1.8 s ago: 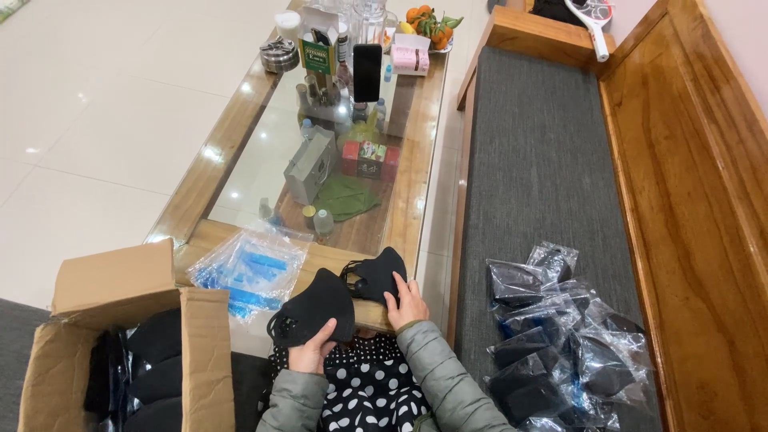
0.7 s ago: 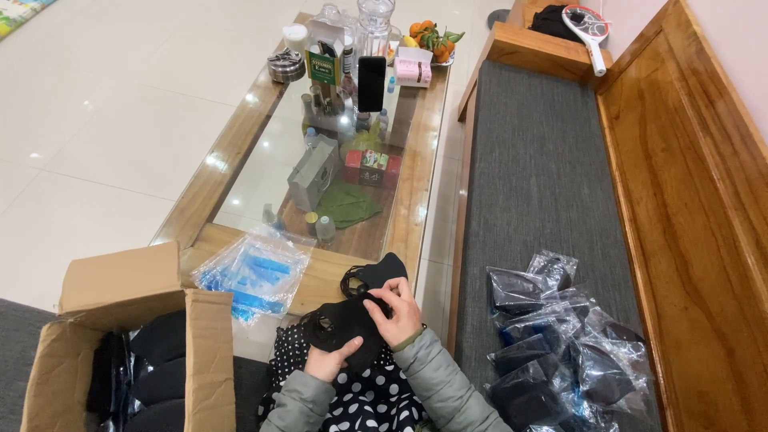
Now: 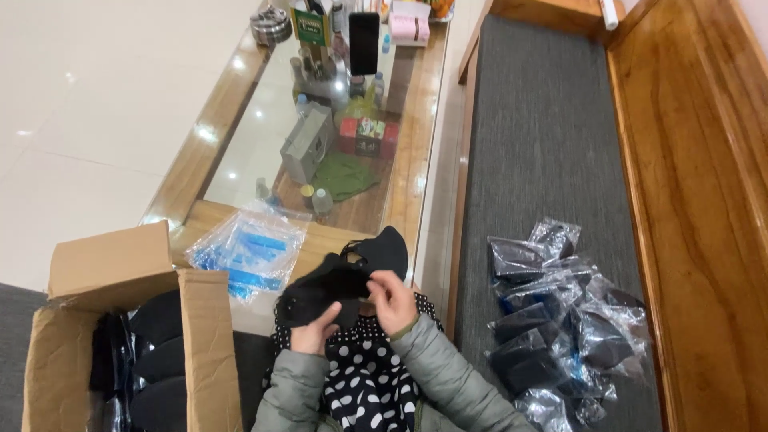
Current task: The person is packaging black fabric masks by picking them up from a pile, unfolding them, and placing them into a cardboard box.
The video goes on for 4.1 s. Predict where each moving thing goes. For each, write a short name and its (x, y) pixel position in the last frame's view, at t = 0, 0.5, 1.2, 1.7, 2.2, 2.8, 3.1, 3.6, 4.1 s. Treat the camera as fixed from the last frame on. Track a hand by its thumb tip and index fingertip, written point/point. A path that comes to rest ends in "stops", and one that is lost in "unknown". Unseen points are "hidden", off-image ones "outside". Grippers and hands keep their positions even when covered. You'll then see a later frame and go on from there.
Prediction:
stack of black fabric masks: (314, 306) (300, 293) (315, 293) (326, 293) (345, 306) (322, 296) (321, 295) (319, 296) (289, 294)
black fabric mask: (329, 288) (377, 255) (375, 255) (379, 253) (379, 253) (379, 253) (379, 253) (379, 253) hidden
black fabric mask: hidden hidden hidden hidden hidden (326, 289) (326, 287) (326, 287) (372, 252)
left hand: (339, 305)/(323, 285) (320, 302)/(301, 289) (334, 303)/(314, 287) (341, 303)/(327, 290) (360, 314)/(353, 305) (343, 303)/(337, 303) (341, 302)/(332, 293) (346, 307)/(335, 292) (309, 301)/(293, 296)
right hand: (372, 283)/(368, 277) (401, 265)/(403, 266) (384, 270)/(391, 250) (391, 263)/(392, 249) (366, 274)/(364, 259) (353, 296)/(355, 287) (350, 302)/(352, 292) (358, 294)/(358, 289) (387, 266)/(391, 266)

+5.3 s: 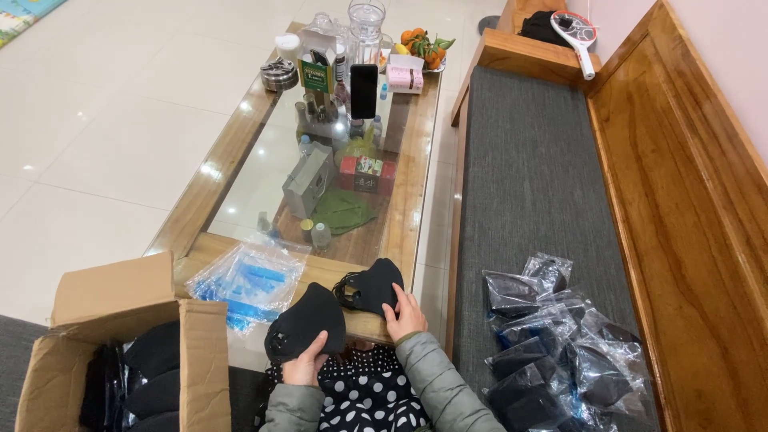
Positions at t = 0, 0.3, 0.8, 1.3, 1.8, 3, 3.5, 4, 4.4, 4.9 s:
stack of black fabric masks: (307, 325) (313, 323) (343, 337) (327, 333) (316, 331) (307, 329) (312, 326) (343, 334) (342, 338) (318, 333)
black fabric mask: hidden hidden hidden (331, 325) (329, 314) (372, 285) (373, 284) (379, 280) stops
left hand: (325, 334)/(310, 327) (328, 331)/(310, 320) (356, 346)/(347, 334) (346, 338)/(335, 329) (338, 337)/(326, 324) (327, 338)/(307, 325) (328, 333)/(309, 322) (356, 345)/(347, 330) (357, 348)/(348, 338) (341, 337)/(332, 328)
right hand: (385, 303)/(393, 283) (386, 304)/(392, 283) (365, 303)/(364, 288) (354, 324)/(359, 321) (366, 315)/(363, 310) (386, 303)/(390, 285) (386, 301)/(391, 283) (371, 299)/(369, 286) (364, 311)/(362, 308) (352, 332)/(353, 325)

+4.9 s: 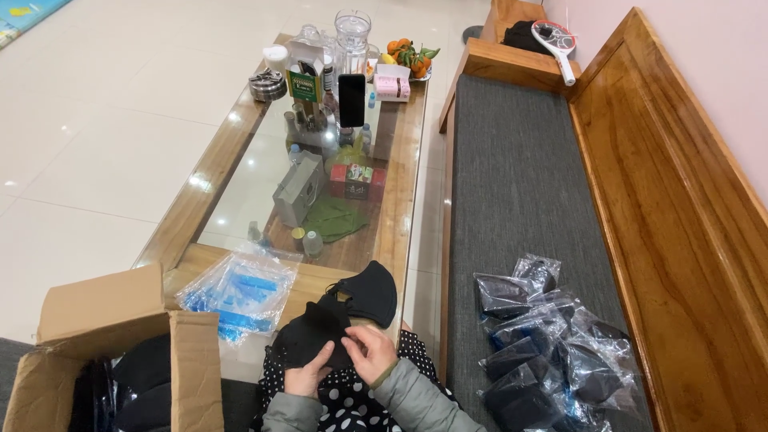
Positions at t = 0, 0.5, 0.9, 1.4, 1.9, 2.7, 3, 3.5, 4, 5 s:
stack of black fabric masks: (310, 342) (280, 340) (289, 339) (304, 337) (310, 356) (317, 349) (315, 347) (311, 343) stops
black fabric mask: (316, 332) (363, 290) (365, 293) (367, 292) (367, 290) (368, 293) (368, 293) (368, 293) hidden hidden
black fabric mask: hidden hidden hidden hidden hidden hidden hidden (319, 345) (366, 290) (368, 290)
left hand: (332, 345)/(323, 337) (301, 345)/(282, 338) (309, 346)/(286, 337) (324, 348)/(301, 338) (327, 366)/(317, 360) (334, 357)/(325, 346) (335, 356)/(327, 344) (332, 354)/(325, 342) (324, 354)/(310, 339) (321, 353)/(309, 340)
right hand: (343, 339)/(345, 333) (382, 300)/(384, 301) (387, 302)/(390, 300) (373, 308)/(379, 289) (374, 305)/(379, 285) (336, 337)/(337, 315) (335, 337)/(330, 318) (339, 345)/(341, 336) (382, 291)/(388, 287) (380, 297)/(383, 281)

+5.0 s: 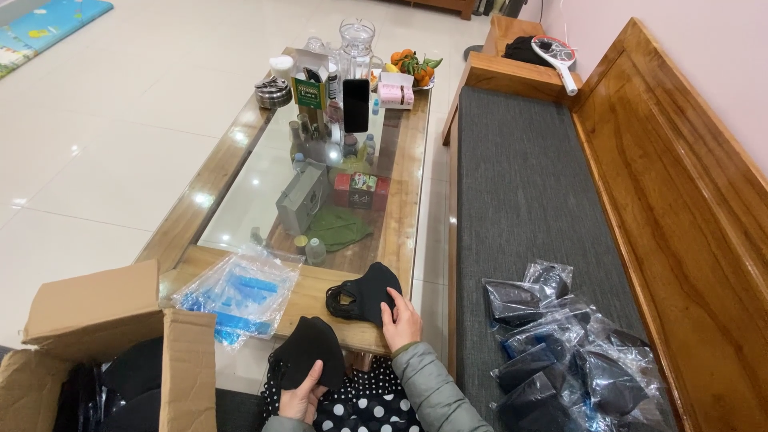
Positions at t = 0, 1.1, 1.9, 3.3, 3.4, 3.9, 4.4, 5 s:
black fabric mask: hidden (314, 358) (354, 294) (369, 291) stops
right hand: (384, 304)/(387, 288) (328, 348)/(332, 340) (372, 305)/(372, 306) (385, 299)/(388, 284) (385, 299)/(388, 284) (384, 300)/(387, 285) (341, 325)/(342, 303) (322, 348)/(327, 342)

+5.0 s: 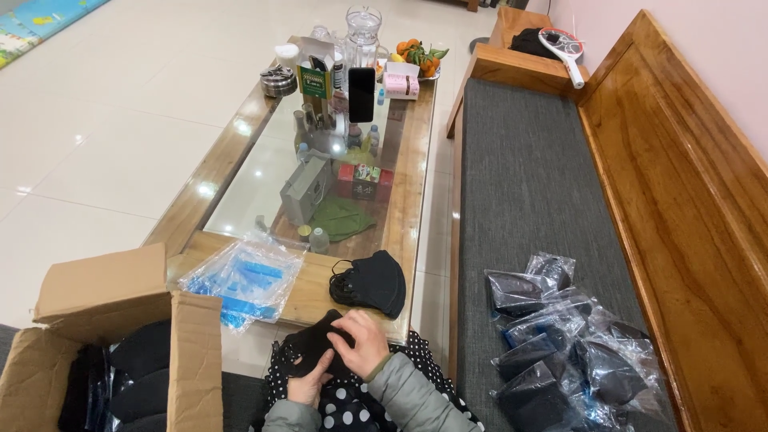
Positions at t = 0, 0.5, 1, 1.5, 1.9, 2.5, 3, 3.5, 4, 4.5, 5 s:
black fabric mask: (318, 338) (315, 335) (372, 278) (372, 280) (374, 278) (374, 279) (376, 280) (376, 280) (376, 280) (376, 280) hidden
black fabric mask: hidden hidden hidden hidden hidden hidden hidden (318, 345) (309, 336) (318, 334) (372, 278)
left hand: (332, 352)/(325, 339) (328, 354)/(316, 339) (320, 354)/(306, 337) (321, 355)/(305, 335) (320, 353)/(305, 335) (320, 352)/(304, 334) (327, 353)/(313, 338) (333, 354)/(322, 337) (323, 350)/(308, 332) (327, 355)/(309, 338) (321, 353)/(302, 335)
right hand: (328, 332)/(334, 327) (338, 337)/(338, 331) (389, 285)/(395, 274) (387, 288)/(395, 268) (386, 286)/(389, 271) (388, 286)/(390, 270) (355, 305)/(351, 292) (331, 328)/(327, 316) (328, 348)/(329, 335) (343, 325)/(340, 317) (384, 286)/(390, 284)

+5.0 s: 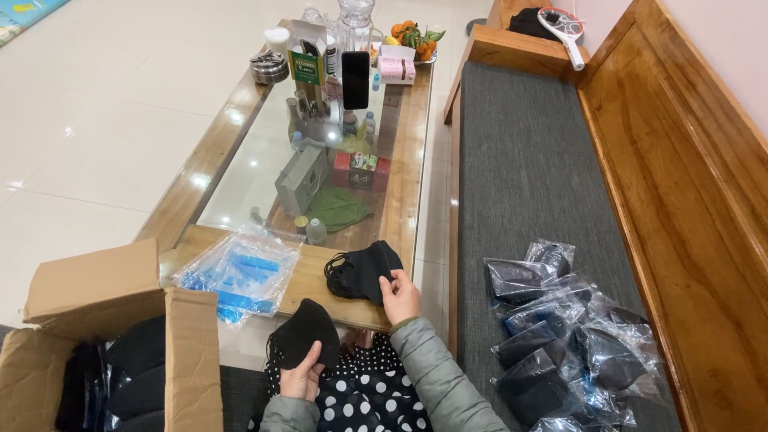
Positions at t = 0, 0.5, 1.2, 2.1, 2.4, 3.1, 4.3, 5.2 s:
black fabric mask: hidden hidden hidden hidden (316, 336) (311, 327) (369, 270) (370, 270)
left hand: (319, 346)/(300, 327) (319, 346)/(300, 327) (316, 344)/(297, 326) (326, 345)/(314, 330) (328, 345)/(317, 328) (326, 348)/(309, 327) (320, 346)/(303, 329) (317, 343)/(299, 326)
right hand: (382, 278)/(388, 275) (383, 278)/(391, 263) (382, 278)/(385, 264) (328, 317)/(327, 292) (326, 322)/(323, 310) (334, 330)/(335, 323) (383, 281)/(386, 264) (387, 277)/(389, 264)

